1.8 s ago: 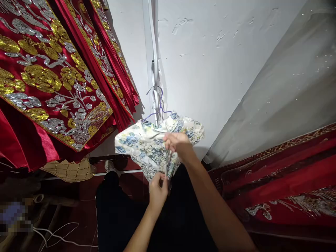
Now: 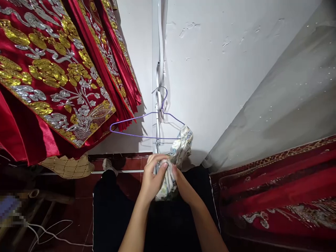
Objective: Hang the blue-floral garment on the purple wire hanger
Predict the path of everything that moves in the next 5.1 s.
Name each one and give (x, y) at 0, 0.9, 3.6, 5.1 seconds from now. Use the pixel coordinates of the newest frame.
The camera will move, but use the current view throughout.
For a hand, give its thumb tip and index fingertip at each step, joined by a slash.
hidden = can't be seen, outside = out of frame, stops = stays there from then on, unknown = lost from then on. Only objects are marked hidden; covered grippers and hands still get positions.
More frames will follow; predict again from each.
blue-floral garment: (176, 157) (157, 174) (171, 145) (162, 155)
purple wire hanger: (156, 124) (156, 124) (177, 100) (158, 122)
left hand: (167, 164)/(170, 158) (130, 178)/(128, 181) (153, 131)/(155, 124) (160, 166)/(161, 164)
right hand: (168, 166)/(158, 165) (170, 142)/(166, 140) unknown

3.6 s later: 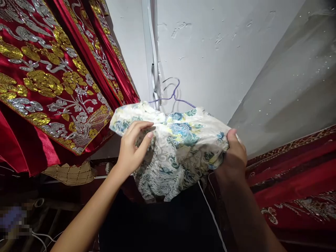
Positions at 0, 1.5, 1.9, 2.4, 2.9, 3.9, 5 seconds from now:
blue-floral garment: (171, 147) (163, 157) (160, 150) (158, 149) (160, 148) (155, 157) (164, 181)
purple wire hanger: (172, 102) (156, 125) (156, 121) stops
left hand: (152, 134)/(153, 126) (163, 167)/(163, 166) (168, 177)/(172, 182) (166, 176)/(170, 175) (167, 176)/(167, 174) (155, 132)/(156, 135) (161, 164)/(166, 162)

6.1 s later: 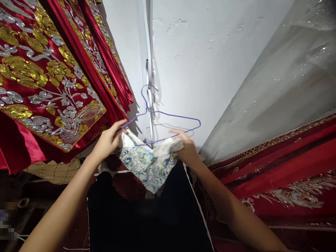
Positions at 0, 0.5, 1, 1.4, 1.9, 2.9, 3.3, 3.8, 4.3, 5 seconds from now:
blue-floral garment: (151, 161) (162, 152) (155, 151) (148, 163) (130, 201) (150, 145) (149, 145) (152, 145) (153, 151) (145, 143)
purple wire hanger: (156, 125) (149, 117) (148, 116) (113, 118) (137, 156) (151, 117) stops
left hand: (125, 133)/(127, 123) (119, 125)/(120, 122) (116, 129)/(119, 129) (127, 116)/(129, 122) (155, 147)/(158, 140) (145, 154)/(142, 164) (141, 165)/(145, 166) (156, 171)/(156, 175) (149, 138)/(150, 131) (104, 131)/(105, 133)
right hand: (174, 146)/(171, 134) (189, 125)/(187, 128) (200, 119)/(190, 127) (177, 147)/(161, 156) (154, 159)/(156, 136) (161, 155)/(159, 161) (150, 164)/(149, 174) (157, 147)/(155, 154) (155, 135)/(151, 144) (154, 157)/(153, 167)

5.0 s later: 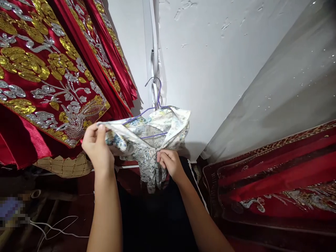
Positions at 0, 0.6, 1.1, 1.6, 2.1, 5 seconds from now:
blue-floral garment: (150, 140) (170, 150) (179, 154) (183, 181) (168, 181) (168, 145)
purple wire hanger: (156, 115) (156, 115) (156, 115) (156, 115) (156, 115) (162, 110)
left hand: (107, 127)/(108, 130) (147, 157)/(149, 158) (170, 166)/(169, 147) (166, 176)/(162, 180) (164, 173)/(163, 177) (136, 120)/(135, 121)
right hand: (158, 155)/(158, 164) (166, 185)/(165, 193) (171, 169)/(167, 168) (190, 162)/(194, 165) (174, 158)/(180, 154) (222, 118)/(197, 122)

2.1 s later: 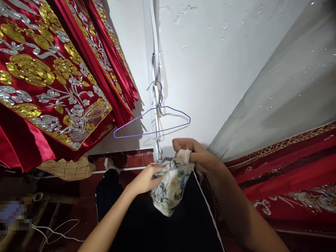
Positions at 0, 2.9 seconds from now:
blue-floral garment: (171, 183) (171, 147)
purple wire hanger: (155, 120) (163, 112)
left hand: (167, 175)/(165, 179) (139, 122)/(138, 123)
right hand: (177, 159)/(183, 156) (224, 120)/(200, 123)

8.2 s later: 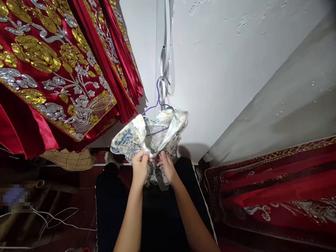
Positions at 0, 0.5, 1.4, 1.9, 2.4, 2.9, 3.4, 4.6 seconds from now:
blue-floral garment: (152, 140) (148, 146) (156, 143) (158, 145) (154, 140) (171, 151) (173, 196) (159, 159)
purple wire hanger: (159, 114) (159, 114) (159, 114) (159, 114) (159, 114) (159, 114) (159, 114) (173, 119)
left hand: (148, 151)/(151, 160) (149, 159)/(145, 170) (159, 166)/(159, 170) (158, 129)/(161, 124) (106, 138)/(113, 143) (161, 162)/(163, 165) (164, 197)/(162, 196) (136, 125)/(143, 118)
right hand: (163, 153)/(160, 158) (158, 157)/(158, 165) (162, 136)/(159, 139) (162, 132)/(159, 137) (155, 163)/(154, 170) (172, 158)/(163, 163) (176, 199)/(174, 197) (183, 147)/(173, 137)

